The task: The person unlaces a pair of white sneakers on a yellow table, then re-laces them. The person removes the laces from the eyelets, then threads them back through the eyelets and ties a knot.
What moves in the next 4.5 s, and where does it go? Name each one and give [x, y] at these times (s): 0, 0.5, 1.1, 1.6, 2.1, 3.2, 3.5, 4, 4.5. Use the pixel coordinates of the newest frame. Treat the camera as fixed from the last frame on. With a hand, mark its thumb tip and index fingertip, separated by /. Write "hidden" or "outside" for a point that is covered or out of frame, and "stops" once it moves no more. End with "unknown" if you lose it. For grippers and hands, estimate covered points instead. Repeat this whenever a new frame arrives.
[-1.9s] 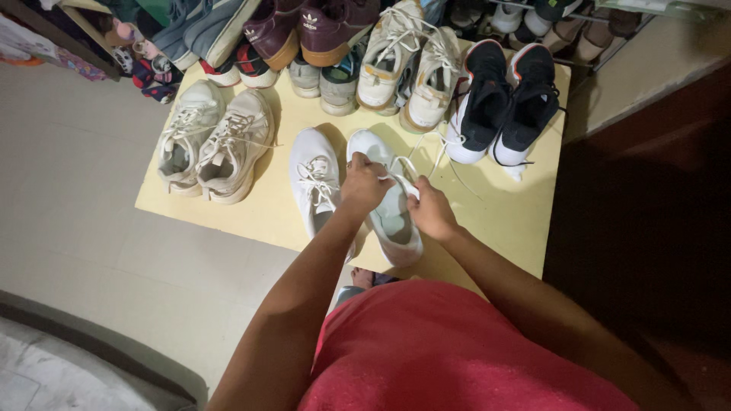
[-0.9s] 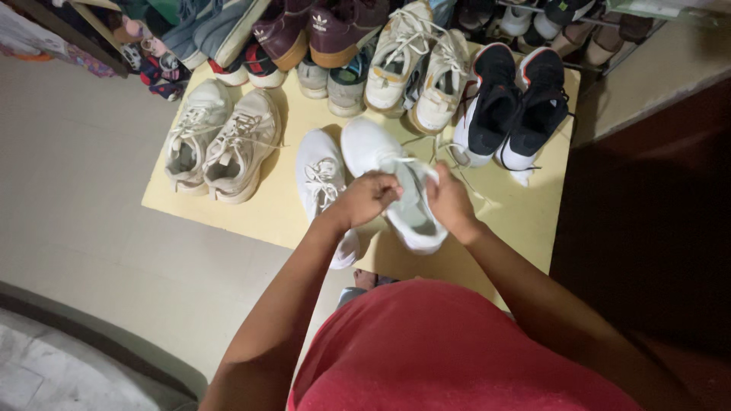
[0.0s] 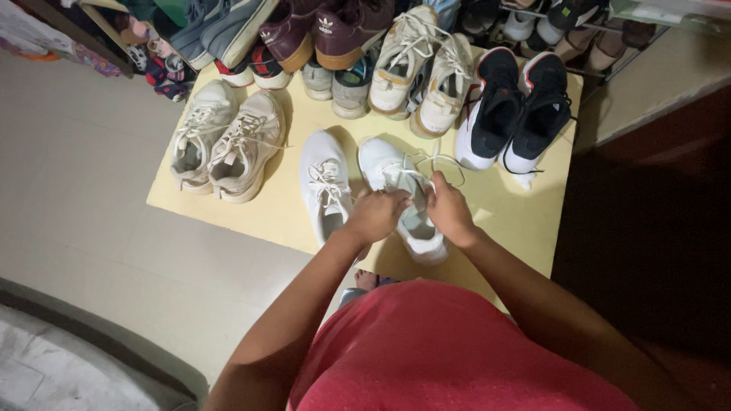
white sneaker: [402, 198] [400, 189] [389, 187] [397, 187] [400, 184] [389, 184] [391, 185] [386, 180] [389, 198]
white shoelace: [413, 171] [408, 170] [401, 171] [397, 176] [397, 166] [392, 173] [400, 162] [411, 179] [404, 198]
left hand: [407, 204]/[406, 203] [403, 217]/[410, 214] [392, 182]/[402, 187] [361, 233]/[371, 218] [370, 174]/[369, 160] [385, 190]/[366, 164] [396, 190]/[383, 185] [377, 189]/[370, 177] [371, 210]/[372, 180]
right hand: [428, 191]/[434, 181] [402, 189]/[413, 193] [401, 208]/[404, 201] [426, 172]/[439, 169] [415, 176]/[423, 172] [402, 176]/[411, 174] [402, 154]/[409, 160] [408, 167]/[405, 167] [388, 167]/[387, 165]

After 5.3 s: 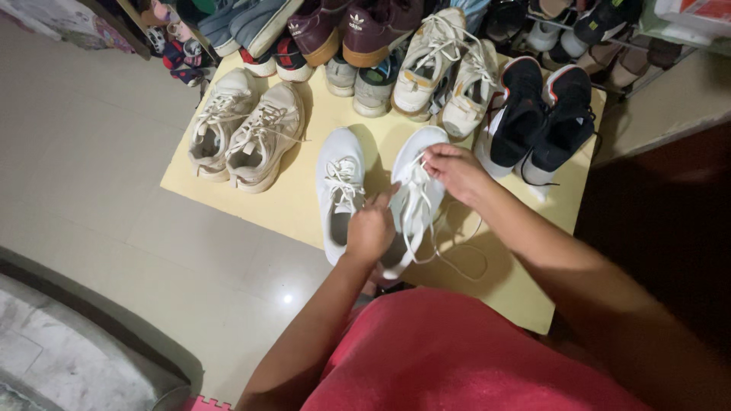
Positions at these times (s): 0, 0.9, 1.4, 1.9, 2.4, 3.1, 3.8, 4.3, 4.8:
white sneaker: [413, 199] [421, 202] [420, 205] [420, 212] [418, 213] [419, 204] [417, 204] [430, 224] [410, 196]
white shoelace: [420, 192] [429, 192] [428, 197] [427, 200] [424, 195] [418, 177] [412, 163] [401, 142] [404, 166]
left hand: [383, 211]/[395, 188] [391, 210]/[404, 188] [393, 211]/[407, 189] [392, 213]/[403, 191] [388, 219]/[398, 198] [386, 209]/[397, 188] [385, 198]/[394, 176] [399, 223]/[404, 213] [387, 206]/[398, 177]
right hand: [421, 158]/[418, 158] [442, 138]/[442, 138] [440, 163]/[432, 157] [428, 180]/[425, 179] [440, 136]/[424, 127] [434, 114]/[418, 105] [420, 106]/[417, 105] [419, 64]/[413, 58] [431, 169]/[428, 161]

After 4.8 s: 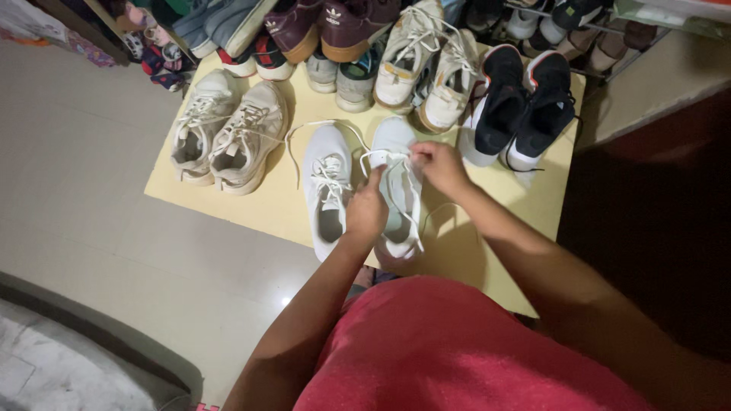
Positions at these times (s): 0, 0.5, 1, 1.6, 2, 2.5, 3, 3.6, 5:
white sneaker: [396, 186] [389, 198] [388, 196] [385, 198] [384, 195] [386, 195] [377, 196] [383, 196] [379, 191]
white shoelace: [388, 158] [381, 165] [369, 158] [377, 163] [385, 163] [393, 165] [391, 158] [400, 130] [390, 137]
left hand: [374, 198]/[383, 168] [373, 201]/[379, 183] [385, 177]/[381, 175] [400, 181]/[392, 176] [399, 178]/[391, 174] [397, 179]/[390, 172] [392, 147]/[394, 144] [401, 138]/[401, 146] [399, 148]/[406, 149]
right hand: [415, 158]/[412, 151] [403, 171]/[402, 174] [408, 179]/[402, 171] [401, 169]/[403, 168] [398, 177]/[401, 164] [407, 155]/[404, 162] [396, 167]/[394, 160] [407, 156]/[399, 150] [396, 160]/[398, 153]

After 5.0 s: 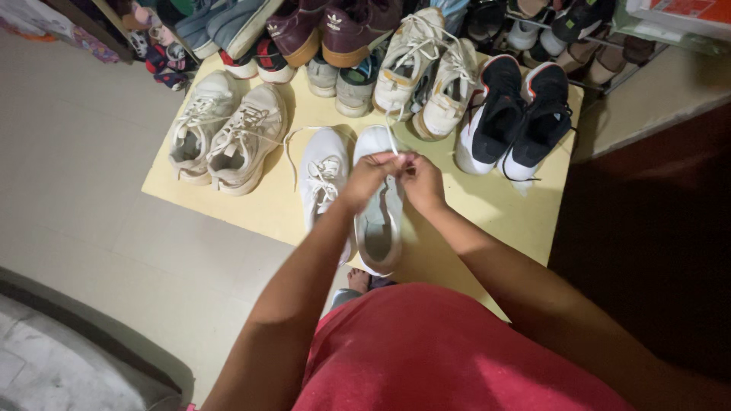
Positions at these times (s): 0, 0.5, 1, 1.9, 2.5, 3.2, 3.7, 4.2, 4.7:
white shoelace: [392, 146] [389, 162] [405, 146] [408, 186] [411, 165] [435, 174] [453, 187] [465, 195] [465, 195]
left hand: [400, 158]/[407, 159] [395, 202]/[388, 185] [398, 194]/[398, 185] [373, 194]/[371, 183] [388, 199]/[384, 188] [379, 191]/[378, 181] [378, 190]/[379, 180] [403, 170]/[400, 160] [310, 216]/[298, 198]
right hand: [397, 170]/[400, 162] [408, 165]/[404, 167] [441, 175]/[448, 170] [451, 220]/[460, 219] [392, 174]/[401, 178] [459, 197]/[462, 175] [458, 203]/[461, 200] [439, 197]/[448, 179] [395, 212]/[391, 184]

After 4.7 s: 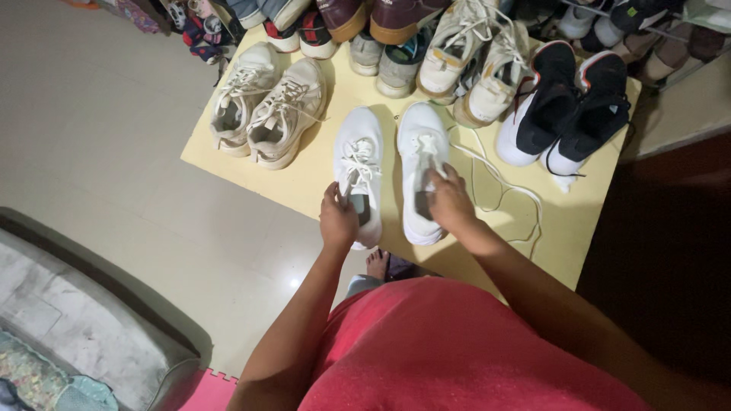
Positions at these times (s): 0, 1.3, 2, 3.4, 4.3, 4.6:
white sneaker: [359, 177] [356, 180] [355, 180] [342, 182] [350, 180] [350, 178]
white shoelace: [361, 163] [359, 174] [376, 164] [357, 181] [352, 165] [353, 163]
left hand: [348, 200]/[335, 182] [361, 183]/[364, 174] [361, 184]/[365, 180] [344, 226]/[352, 234] [336, 188]/[333, 185] [334, 185]/[331, 184]
right hand: [433, 197]/[430, 168] [375, 175]/[375, 173] [463, 88]/[451, 100] [423, 210]/[423, 202] [355, 192]/[354, 174] [364, 177]/[363, 170]

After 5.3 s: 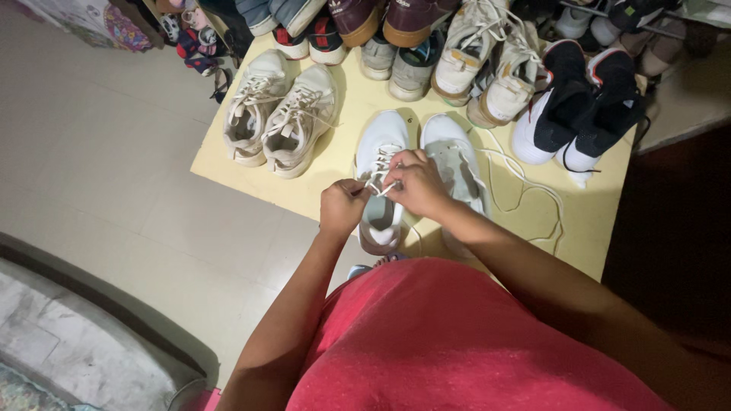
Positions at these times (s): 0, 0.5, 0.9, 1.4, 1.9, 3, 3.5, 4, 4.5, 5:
white shoelace: [383, 174] [381, 170] [386, 171] [400, 169] [397, 171] [389, 172] [375, 168] [386, 167] [382, 170] [403, 172]
left hand: [370, 189]/[365, 184] [366, 191]/[364, 187] [367, 190]/[364, 184] [378, 188]/[374, 186] [377, 198]/[376, 177] [398, 188]/[398, 181] [327, 167]/[319, 150] [387, 196]/[386, 195] [382, 197]/[354, 176] [383, 197]/[360, 182]
right hand: [391, 193]/[387, 186] [390, 182]/[389, 178] [411, 170]/[400, 165] [407, 183]/[404, 185] [411, 169]/[409, 167] [407, 199]/[413, 203] [407, 195]/[416, 201] [410, 194]/[414, 199] [398, 178]/[395, 166] [492, 108]/[493, 108]

